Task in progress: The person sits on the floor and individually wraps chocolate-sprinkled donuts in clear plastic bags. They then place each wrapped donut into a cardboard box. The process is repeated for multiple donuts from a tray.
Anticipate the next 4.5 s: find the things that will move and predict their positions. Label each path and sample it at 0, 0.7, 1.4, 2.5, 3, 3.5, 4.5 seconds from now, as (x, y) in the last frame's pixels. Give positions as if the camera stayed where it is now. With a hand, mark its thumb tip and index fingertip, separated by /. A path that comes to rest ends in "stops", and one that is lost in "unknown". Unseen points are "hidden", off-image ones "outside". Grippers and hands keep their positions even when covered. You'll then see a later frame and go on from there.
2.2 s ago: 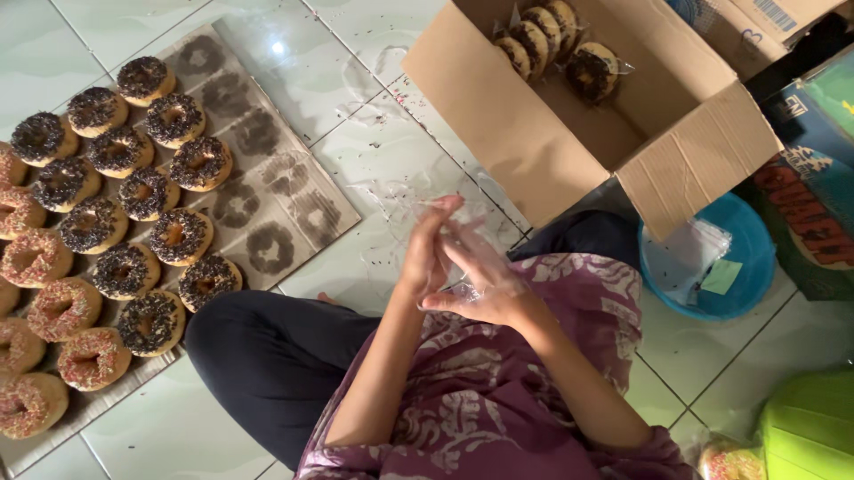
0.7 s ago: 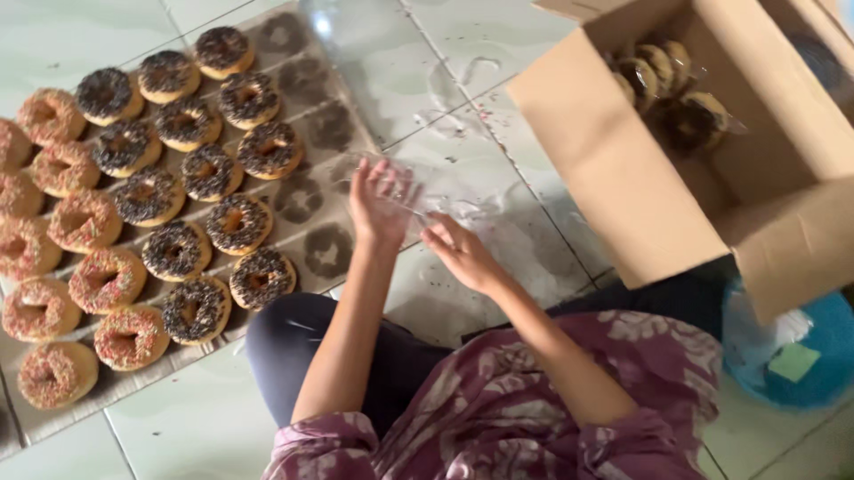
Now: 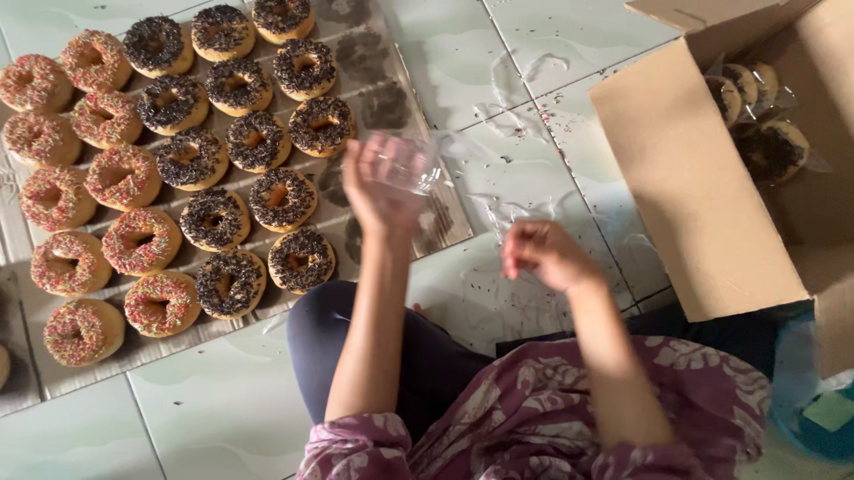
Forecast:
chocolate-sprinkled donut: (322, 125) (322, 125) (542, 228) (638, 274) (608, 283) (635, 288) (684, 374)
clear plastic bag: (407, 165) (321, 165) (540, 220) (614, 263) (605, 285) (623, 286) (663, 348)
left hand: (356, 147)/(375, 143) (269, 163)/(291, 153) (451, 181)/(428, 140) (619, 293)/(608, 262) (554, 261)/(588, 242) (570, 244)/(622, 244) (615, 298)/(618, 300)
right hand: (497, 247)/(499, 252) (336, 157)/(356, 100) (532, 246)/(618, 198) (665, 302)/(649, 303) (643, 361)/(644, 355) (595, 374)/(602, 370) (718, 330)/(726, 332)

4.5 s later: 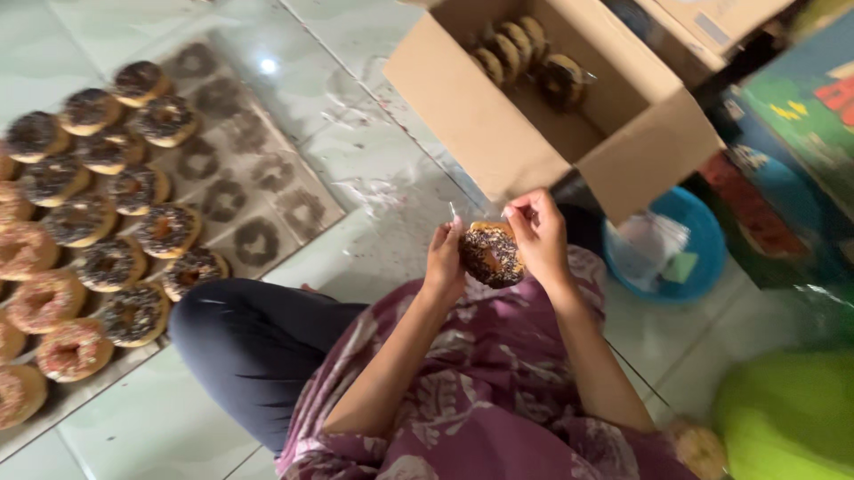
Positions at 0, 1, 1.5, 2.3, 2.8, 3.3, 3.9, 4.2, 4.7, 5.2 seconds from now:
chocolate-sprinkled donut: (491, 253) (493, 238) (510, 249) (592, 24) (546, 90) (525, 100) (527, 82) (532, 84) (540, 89) (540, 89)
clear plastic bag: (490, 245) (491, 228) (507, 247) (590, 24) (545, 91) (524, 100) (527, 82) (532, 84) (540, 89) (540, 89)
left hand: (452, 222)/(460, 225) (465, 213)/(454, 220) (458, 209)/(455, 195) (398, 168)/(403, 158) (401, 194)/(419, 196) (408, 199)/(426, 206) (415, 200)/(431, 207) (409, 191)/(423, 196) (410, 191)/(417, 191) (446, 215)/(451, 215)
right hand: (506, 213)/(512, 212) (535, 222)/(526, 206) (546, 188)/(552, 181) (580, 36)/(607, 8) (537, 94)/(543, 73) (544, 83)/(545, 68) (534, 72)/(540, 56) (511, 65)/(530, 42) (483, 235)/(495, 245) (634, 246)/(655, 256)

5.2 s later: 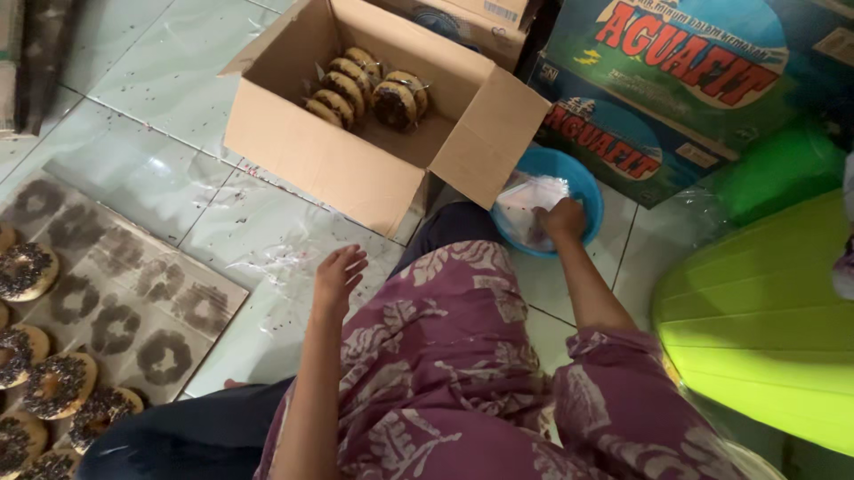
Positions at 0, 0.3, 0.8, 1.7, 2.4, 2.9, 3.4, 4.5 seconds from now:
clear plastic bag: hidden hidden (535, 193) (466, 209) (323, 295) (314, 271) (303, 297) (78, 302)
left hand: (348, 249)/(356, 247) (345, 272)/(353, 268) (355, 291)/(364, 287) (462, 236)/(430, 191) (332, 260)/(329, 254) (304, 263)/(325, 244) (251, 267)/(273, 251) (25, 318)/(48, 294)
right hand: (536, 210)/(557, 212) (535, 204)/(564, 194) (545, 195)/(553, 196) (503, 205)/(501, 192) (338, 276)/(316, 295) (305, 277)/(275, 268) (257, 350)/(255, 286) (46, 312)/(36, 242)

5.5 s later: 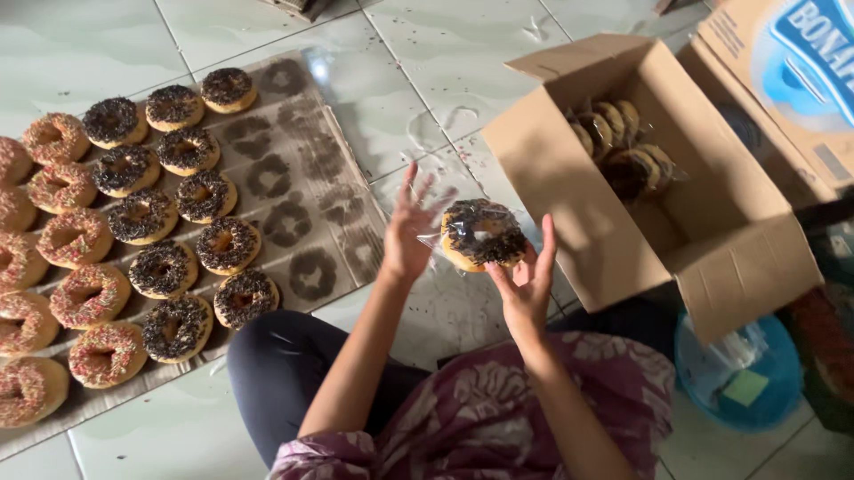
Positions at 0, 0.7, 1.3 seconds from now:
chocolate-sprinkled donut: (480, 235) (502, 249) (504, 222)
clear plastic bag: (474, 228) (507, 255) (506, 227)
left hand: (408, 206)/(406, 168) (491, 245)/(498, 230) (510, 245)/(500, 214)
right hand: (483, 260)/(543, 213) (511, 291)/(577, 251) (563, 256)/(545, 259)

